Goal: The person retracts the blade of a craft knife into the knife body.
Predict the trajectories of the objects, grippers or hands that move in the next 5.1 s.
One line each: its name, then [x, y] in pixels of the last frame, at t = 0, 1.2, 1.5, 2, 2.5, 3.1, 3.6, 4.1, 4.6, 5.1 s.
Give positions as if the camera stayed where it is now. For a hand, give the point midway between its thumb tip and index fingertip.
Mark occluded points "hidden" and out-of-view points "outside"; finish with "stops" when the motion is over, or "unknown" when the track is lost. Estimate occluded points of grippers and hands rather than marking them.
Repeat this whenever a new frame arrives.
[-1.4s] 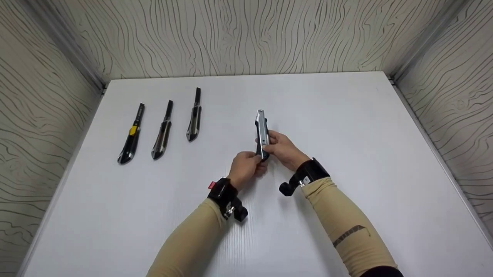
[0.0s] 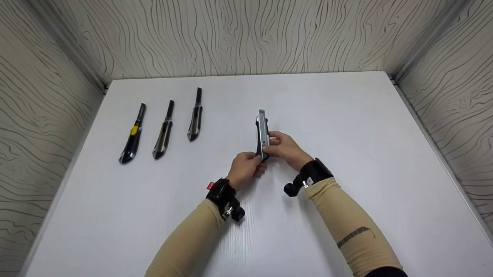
gray and teal craft knife: [263, 135] [294, 127] [303, 126] [311, 125] stops
left hand: [269, 166] [298, 158] [294, 156] [287, 157] [284, 157] [282, 159] [276, 158] [254, 154] [214, 140] [200, 135]
right hand: [269, 149] [301, 141] [309, 139] [318, 137] [318, 137] [321, 139] [324, 135] [292, 137] [260, 143] [256, 144]

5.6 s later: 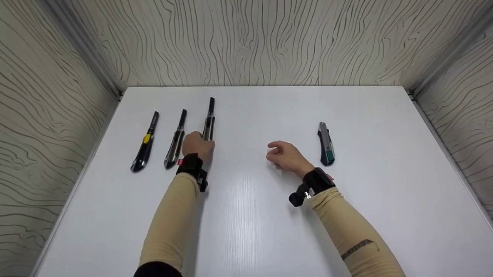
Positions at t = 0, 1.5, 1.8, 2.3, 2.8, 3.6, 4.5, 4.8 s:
silver and black craft knife: [209, 128] [243, 133] [260, 141] [277, 149] [281, 153] [282, 157] stops
left hand: [214, 150] [247, 152] [263, 160] [280, 170] [284, 173] [284, 177] [287, 180] [287, 181]
right hand: [274, 158] [274, 156] [279, 150] [287, 146] stops

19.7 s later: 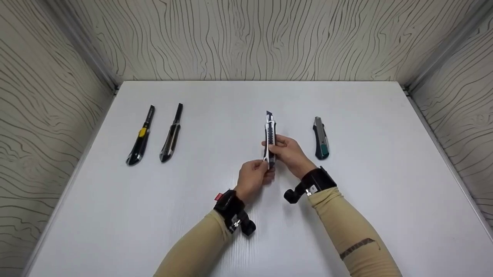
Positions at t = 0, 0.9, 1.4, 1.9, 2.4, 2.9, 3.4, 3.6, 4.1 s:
silver and black craft knife: [270, 143] [269, 143] [269, 142] [268, 142] [269, 142] [269, 143] [277, 143] [280, 143] [288, 141]
left hand: [277, 171] [276, 171] [275, 171] [276, 171] [276, 171] [277, 173] [283, 173] [286, 173] [294, 170]
right hand: [275, 148] [274, 149] [274, 149] [274, 151] [275, 151] [276, 152] [282, 153] [286, 153] [293, 151]

